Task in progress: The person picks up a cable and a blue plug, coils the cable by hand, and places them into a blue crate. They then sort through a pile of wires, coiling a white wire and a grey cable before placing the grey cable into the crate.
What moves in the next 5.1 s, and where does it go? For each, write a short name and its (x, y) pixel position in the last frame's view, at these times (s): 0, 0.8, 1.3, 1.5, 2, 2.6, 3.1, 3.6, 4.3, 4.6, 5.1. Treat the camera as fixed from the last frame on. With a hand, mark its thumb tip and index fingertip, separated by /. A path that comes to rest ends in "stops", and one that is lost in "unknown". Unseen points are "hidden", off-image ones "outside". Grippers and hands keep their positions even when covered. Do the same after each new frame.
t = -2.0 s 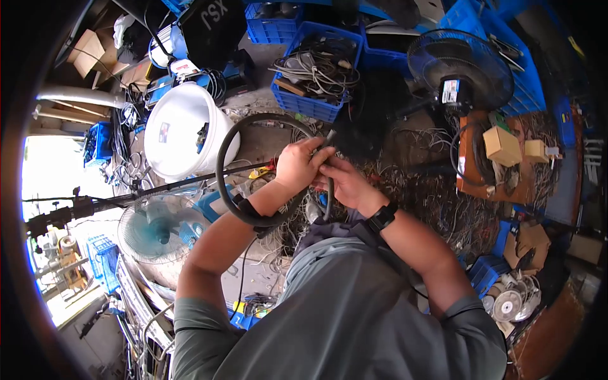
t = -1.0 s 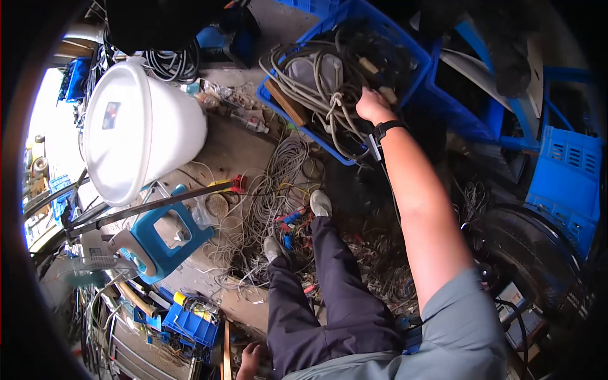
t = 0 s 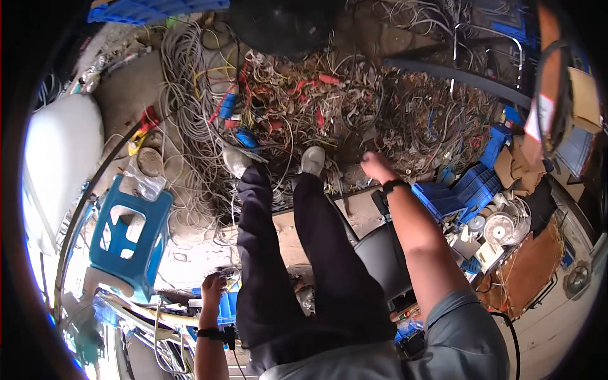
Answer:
long dark grey cable: (372, 104) (356, 90) (420, 121) (436, 131) (402, 162) (365, 281) (387, 245) (292, 219) outside hidden hidden
left hand: (217, 278)/(219, 274) (220, 253)/(221, 250) (295, 195)/(296, 189) (331, 197)/(335, 188) (406, 199)/(408, 185) (329, 250)/(337, 231) (274, 297)/(279, 279) (340, 292)/(341, 287) outside outside outside
right hand: (362, 161)/(365, 160) (348, 108)/(352, 107) (451, 191)/(442, 197) (466, 211)/(456, 217) (424, 244)/(416, 247) (378, 252)/(381, 243) (381, 136)/(392, 122) (275, 181)/(273, 186) outside outside unknown

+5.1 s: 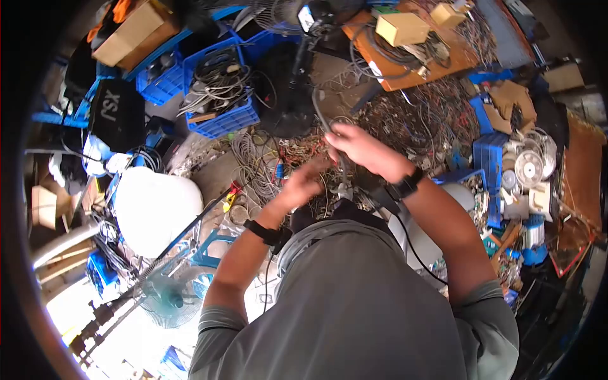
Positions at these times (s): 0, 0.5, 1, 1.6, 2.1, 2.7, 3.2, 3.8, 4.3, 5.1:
long dark grey cable: (331, 133) (267, 116) (307, 133) (284, 163) (316, 173) (256, 147) (234, 157) (301, 118) (331, 125) (246, 171)
left hand: (318, 180)/(322, 160) (295, 142)/(295, 133) (298, 176)/(296, 157) (298, 153)/(316, 159) (351, 188)/(345, 173) (168, 162)/(210, 146) (104, 172)/(118, 165) (304, 143)/(315, 151) (296, 114)/(311, 134) (138, 130)/(151, 138)
right hand: (327, 139)/(326, 147) (331, 181)/(327, 166) (299, 144)/(300, 149) (302, 191)/(286, 147) (302, 178)/(293, 168) (327, 178)/(323, 177) (345, 169)/(347, 170) (314, 135)/(307, 127) (363, 162)/(353, 131) (373, 168)/(373, 166)

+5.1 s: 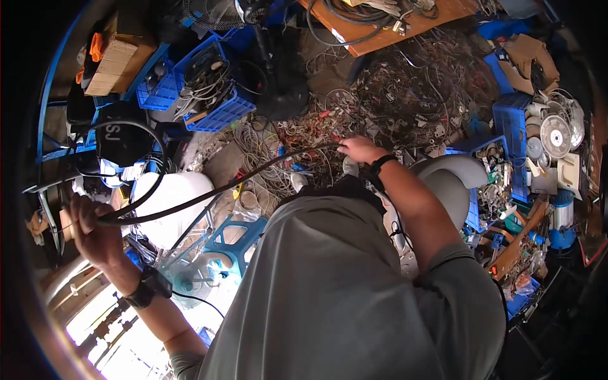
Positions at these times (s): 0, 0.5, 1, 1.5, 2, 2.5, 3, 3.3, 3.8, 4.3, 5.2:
long dark grey cable: (152, 195) (194, 151) (194, 134) (159, 148) (133, 208) (155, 192) (160, 186) (152, 187) (154, 157) (161, 159) (172, 141)
left hand: (73, 207)/(75, 212) (175, 168)/(191, 177) (181, 131)/(200, 119) (102, 147)/(114, 144) (75, 234)/(84, 238) (131, 205)/(145, 209) (133, 188)/(136, 190) (128, 183)/(133, 183) (162, 182)/(167, 187) (168, 165)/(176, 173) (162, 134)/(180, 126)
right hand: (339, 149)/(344, 146) (236, 107)/(227, 122) (201, 147)/(206, 131) (303, 167)/(282, 136) (313, 144)/(316, 137) (260, 102)/(268, 118) (267, 54)/(265, 61) (251, 61)/(242, 65) (248, 61)/(247, 57) (203, 109)/(206, 113) (163, 118)/(151, 103)

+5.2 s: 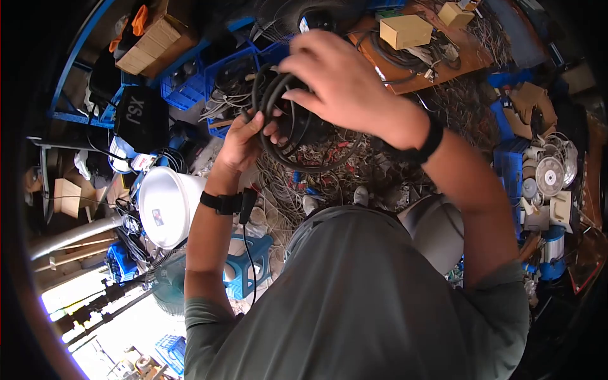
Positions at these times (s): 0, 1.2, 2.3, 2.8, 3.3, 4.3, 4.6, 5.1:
long dark grey cable: (285, 119) (200, 151) (251, 140) (302, 117) (268, 106) (280, 123) (295, 125) (296, 110)
left hand: (260, 112)/(278, 112) (183, 165)/(191, 169) (248, 154)/(254, 158) (299, 150)/(310, 143) (191, 123)/(208, 119) (260, 137)/(271, 132) (252, 123)/(272, 122) (174, 104)/(194, 98)
right hand: (302, 92)/(304, 74) (327, 123)/(338, 136) (413, 154)/(405, 155) (305, 133)/(308, 129) (354, 173)/(346, 140) (289, 120)/(283, 106) (296, 155)/(307, 140) (331, 188)/(320, 173)

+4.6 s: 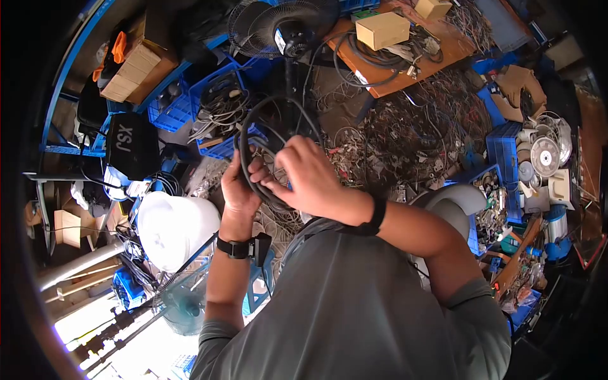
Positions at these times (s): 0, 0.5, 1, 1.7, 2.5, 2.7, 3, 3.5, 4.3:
long dark grey cable: (271, 152) (265, 142) (192, 187) (324, 53) (372, 5) outside (369, 6) (381, 18) (375, 27)
tan cardboard box: (382, 30) (382, 30) (382, 30) (382, 30) (381, 28) (381, 26) outside outside (391, 21)
left hand: (232, 150)/(252, 147) (145, 159)/(161, 151) (159, 215)/(166, 215) (341, 75)/(342, 73) (377, 40)/(373, 38) (381, 33)/(378, 32) (388, 38)/(381, 37) (416, 48)/(401, 37) (307, 138)/(300, 136)
right hand: (278, 179)/(286, 163) (321, 202)/(308, 189) (350, 131)/(352, 121) (351, 71)/(340, 68) (395, 29)/(371, 11) (394, 26)/(371, 9) outside outside (405, 29)/(399, 13)

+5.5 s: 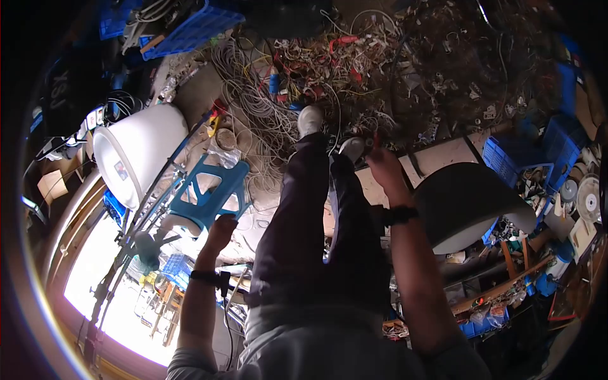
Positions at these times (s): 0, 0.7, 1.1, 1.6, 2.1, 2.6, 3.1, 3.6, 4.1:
white wire: (338, 119) (330, 117) (300, 127) (287, 135) (289, 132) (296, 132) (299, 143) (304, 151) (303, 149)
left hand: (236, 224)/(235, 221) (267, 205)/(267, 202) (275, 170)/(277, 169) (300, 132)/(304, 137) (304, 150)/(305, 154) (306, 159)/(306, 160) (309, 173)/(309, 174) (311, 180)/(315, 177) (287, 200)/(290, 194)
right hand: (367, 156)/(372, 153) (330, 121)/(329, 120) (310, 142)/(311, 148) (295, 172)/(300, 172) (301, 118)/(304, 124) (318, 103)/(306, 125) (322, 125)/(313, 133) (314, 138)/(313, 142) (314, 122)/(314, 124)

